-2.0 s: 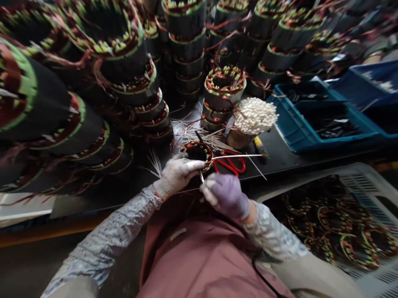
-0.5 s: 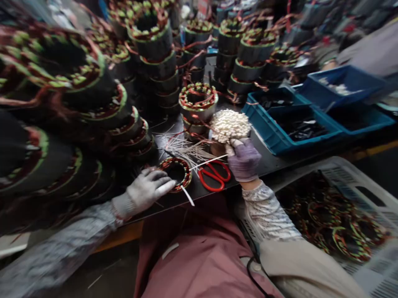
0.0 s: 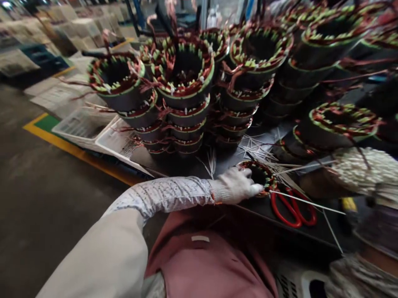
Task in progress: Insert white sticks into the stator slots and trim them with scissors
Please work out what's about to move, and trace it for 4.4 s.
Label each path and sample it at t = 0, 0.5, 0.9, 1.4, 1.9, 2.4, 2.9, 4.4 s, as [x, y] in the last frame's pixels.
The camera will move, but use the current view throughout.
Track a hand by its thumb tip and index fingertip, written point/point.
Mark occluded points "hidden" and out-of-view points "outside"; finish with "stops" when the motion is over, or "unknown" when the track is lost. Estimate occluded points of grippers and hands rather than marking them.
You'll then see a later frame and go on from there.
copper-wound stator: [258, 178] [254, 178] [256, 177] [258, 177] [259, 176] [260, 176] [262, 176] [266, 176]
thin white stick: hidden [309, 214] [261, 218] [258, 212] [256, 210] [258, 210] [256, 199] [271, 208]
left hand: [249, 191]/[259, 188] [245, 196]/[255, 186] [247, 196]/[256, 187] [252, 195]/[260, 186] [254, 193]/[265, 180] [255, 193]/[266, 182] [257, 194]/[267, 180] [266, 190]/[273, 188]
right hand: [374, 192]/[381, 179] [339, 258]/[331, 252] [278, 264]/[276, 255] [273, 254]/[273, 245] [268, 250]/[272, 241] [270, 248]/[271, 239] [268, 222]/[266, 215] [286, 222]/[278, 224]

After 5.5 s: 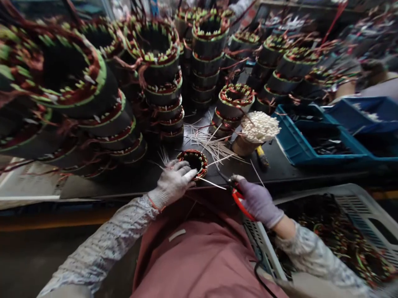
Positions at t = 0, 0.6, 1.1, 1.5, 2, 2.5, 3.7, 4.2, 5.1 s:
copper-wound stator: [192, 165] [191, 164] [191, 166] [190, 158] [190, 159] [188, 162] [185, 164] [185, 163] [179, 165]
red-handled scissors: [236, 195] [219, 190] [223, 184] [228, 177] [224, 175] [218, 178] hidden [228, 167] [228, 167]
left hand: [194, 182]/[196, 173] [194, 180]/[197, 171] [190, 180]/[193, 173] [186, 176]/[192, 164] [200, 173]/[205, 166] [196, 177]/[197, 164] [164, 175]/[166, 165] [173, 175]/[185, 170] [165, 173]/[155, 161]
right hand: [232, 190]/[230, 176] [218, 193]/[212, 179] [223, 186]/[219, 173] [224, 177]/[223, 164] [221, 175]/[218, 162] [216, 178]/[213, 166] [197, 172]/[198, 172] [193, 178]/[189, 170] [182, 179]/[182, 177]

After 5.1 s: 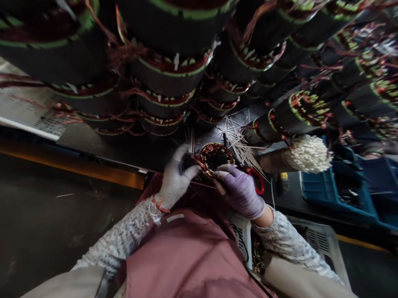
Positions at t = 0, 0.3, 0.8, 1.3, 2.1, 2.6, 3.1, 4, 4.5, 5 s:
copper-wound stator: [215, 161] [215, 162] [218, 162] [218, 162] [219, 163] [220, 162] [217, 163] [218, 161] [200, 134] [201, 136]
red-handled scissors: [254, 178] [254, 178] [254, 178] [254, 178] [254, 178] [254, 178] [254, 178] [254, 178] [255, 175] [267, 179]
left hand: [194, 162]/[186, 143] [183, 163]/[181, 146] [195, 161]/[213, 140] [195, 156]/[197, 134] [198, 176]/[196, 174] [206, 174]/[201, 169] [211, 181]/[200, 168] [195, 176]/[197, 162] [200, 154]/[211, 137] [307, 129]/[316, 118]
right hand: [214, 177]/[211, 175] [214, 178]/[212, 174] [215, 178]/[211, 174] [215, 178]/[211, 174] [216, 178]/[213, 174] [223, 180]/[220, 168] [222, 180]/[220, 166] [223, 182]/[223, 167] [263, 185]/[258, 180] [282, 190]/[282, 183]

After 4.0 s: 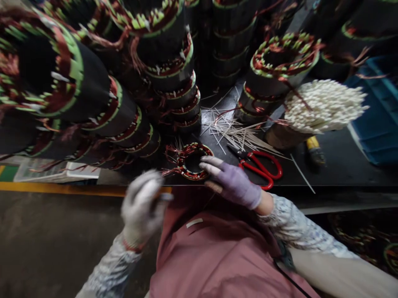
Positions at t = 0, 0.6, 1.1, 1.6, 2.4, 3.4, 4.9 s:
copper-wound stator: [195, 161] [178, 142] stops
copper-wound stator: [282, 65] [282, 65] [283, 60] [236, 126] [225, 156] [228, 153] [231, 152]
red-handled scissors: [256, 164] [253, 160] [261, 161] [267, 164] stops
thin white stick: hidden hidden hidden hidden [324, 174] [259, 201] [246, 178]
left hand: [167, 183]/[164, 171] [182, 159]/[189, 140] [283, 86]/[293, 66] [245, 158]/[251, 127] [214, 176]/[220, 165] [220, 174]/[231, 150] [235, 168]/[240, 168]
right hand: [206, 180]/[198, 166] [255, 171]/[246, 166] [277, 170]/[270, 162] [335, 164]/[337, 154] [323, 196]/[330, 198] [254, 228]/[255, 229] [237, 178]/[236, 180]

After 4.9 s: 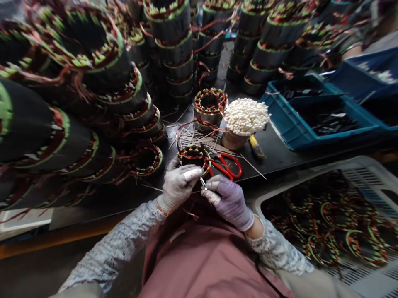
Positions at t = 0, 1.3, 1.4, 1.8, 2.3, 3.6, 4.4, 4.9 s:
thin white stick: [203, 182] [201, 123] stops
thin white stick: hidden hidden hidden [257, 132] [222, 181] [202, 180] [204, 182] [200, 180]
left hand: [199, 174]/[203, 173] [183, 176]/[197, 172] [183, 176]/[199, 172] [193, 179]/[201, 169] [189, 180]/[201, 178] [200, 174]/[203, 170] stops
right hand: [201, 183]/[202, 185] [250, 136]/[254, 133] [248, 134]/[250, 132] [254, 134]/[252, 128] [254, 202]/[244, 198] [205, 189]/[204, 190] [199, 181]/[201, 186] [201, 187]/[206, 188]

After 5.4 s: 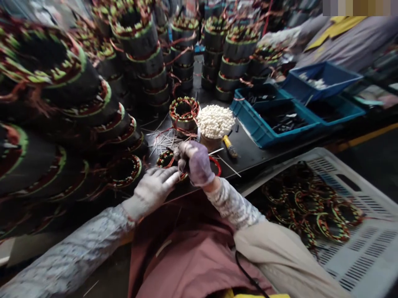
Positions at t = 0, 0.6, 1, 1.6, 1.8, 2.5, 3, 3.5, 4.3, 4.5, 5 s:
copper-wound stator: [172, 165] [167, 171] [166, 169] [169, 166] [169, 167] [169, 165] [168, 165] [168, 165] [168, 167] [166, 167] [168, 174]
red-handled scissors: [213, 166] [213, 166] [213, 166] [213, 166] [213, 166] [213, 166] [213, 166] [213, 166] [213, 166] [213, 166] [202, 174]
thin white stick: [183, 175] [196, 153] stops
thin white stick: hidden hidden [200, 183] [188, 193] [187, 194] [180, 183] [181, 181] [182, 184] [192, 198] [194, 195] [200, 189]
left hand: [169, 182]/[178, 176] [163, 189]/[171, 182] [161, 186]/[172, 178] [174, 183]/[178, 172] [173, 183]/[177, 173] [173, 177]/[171, 162] [175, 176]/[176, 169] [175, 178]/[181, 177] [178, 184]/[181, 181] [175, 186]/[179, 181] [175, 193]/[176, 178]
right hand: [187, 146]/[179, 151] [231, 139]/[229, 137] [222, 217]/[215, 214] [204, 225]/[200, 224] [202, 223]/[200, 223] [183, 189]/[181, 189] [182, 188]/[180, 188] [178, 185]/[178, 188] [178, 154]/[169, 167] unknown

